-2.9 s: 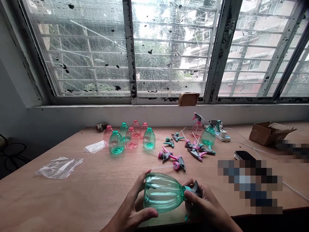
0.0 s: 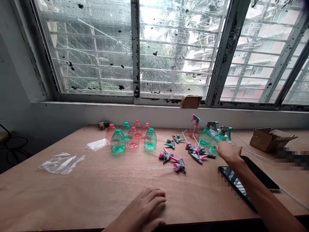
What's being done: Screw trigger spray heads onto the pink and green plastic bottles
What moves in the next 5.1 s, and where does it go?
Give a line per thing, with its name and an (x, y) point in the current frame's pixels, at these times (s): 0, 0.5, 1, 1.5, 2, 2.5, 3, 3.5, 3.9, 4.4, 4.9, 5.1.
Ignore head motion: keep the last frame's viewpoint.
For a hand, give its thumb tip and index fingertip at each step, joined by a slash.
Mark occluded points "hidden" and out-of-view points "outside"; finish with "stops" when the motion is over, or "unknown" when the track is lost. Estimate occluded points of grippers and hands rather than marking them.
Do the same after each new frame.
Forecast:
green plastic bottle: (150, 140) (150, 139) (146, 144) (152, 179) (155, 183) (147, 176) (154, 183) (161, 186) (161, 186) (162, 187) (162, 187) (162, 189)
teal and grey trigger spray head: (210, 155) (210, 155) (210, 155) (207, 151) (205, 148) (213, 183) (202, 188) (191, 190) (192, 191) stops
left hand: (165, 223)/(173, 206) (165, 225)/(171, 212) (154, 193)/(140, 164) (154, 192)/(144, 168) (155, 193)/(144, 169) (138, 172)/(141, 170) (143, 177)/(146, 170) (157, 195)/(150, 169) (157, 200)/(148, 167) (156, 196)/(147, 168) (154, 191)/(146, 167) (152, 186)/(150, 170)
right hand: (211, 142)/(213, 139) (149, 135)/(155, 126) (146, 152)/(150, 138) (192, 149)/(189, 144) (205, 149)/(203, 144) (213, 174)/(209, 174) (199, 180)/(193, 180) (183, 189)/(183, 180) (180, 194)/(183, 188) stops

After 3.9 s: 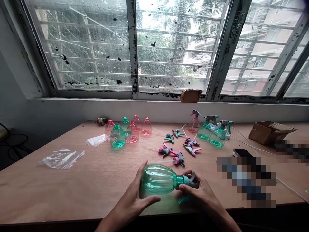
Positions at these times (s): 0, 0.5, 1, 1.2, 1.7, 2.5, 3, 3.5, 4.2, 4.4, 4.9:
left hand: (156, 193)/(147, 162) (155, 189)/(147, 162) (153, 184)/(145, 161) (151, 179)/(149, 164) (154, 186)/(149, 161) (155, 189)/(149, 161) (155, 187)/(150, 161) (155, 188)/(150, 161) (154, 184)/(150, 161) (155, 189)/(149, 161) (156, 191)/(148, 161)

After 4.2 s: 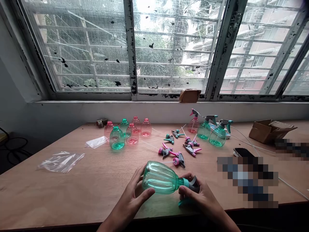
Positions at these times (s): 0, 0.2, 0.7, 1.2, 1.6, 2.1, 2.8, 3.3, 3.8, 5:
left hand: (153, 187)/(149, 163) (154, 191)/(149, 162) (155, 194)/(147, 163) (153, 190)/(148, 163) (154, 191)/(148, 162) (154, 189)/(149, 162) (153, 186)/(150, 163) (153, 188)/(150, 163) (153, 190)/(150, 163) (151, 186)/(149, 164)

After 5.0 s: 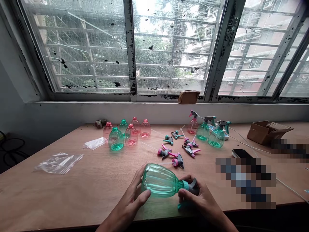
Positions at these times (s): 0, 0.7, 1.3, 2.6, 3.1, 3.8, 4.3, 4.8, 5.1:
left hand: (150, 187)/(148, 165) (150, 186)/(147, 164) (151, 188)/(150, 165) (151, 191)/(147, 163) (152, 189)/(149, 164) (152, 191)/(147, 163) (153, 192)/(148, 164) (151, 192)/(147, 165) (154, 194)/(148, 165)

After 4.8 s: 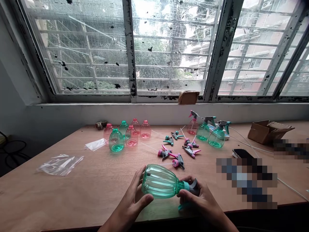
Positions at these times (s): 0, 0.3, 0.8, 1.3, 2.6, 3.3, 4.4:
left hand: (151, 193)/(148, 166) (154, 195)/(148, 166) (155, 196)/(147, 164) (156, 197)/(147, 164) (153, 194)/(148, 165) (151, 186)/(150, 166) (152, 191)/(148, 166)

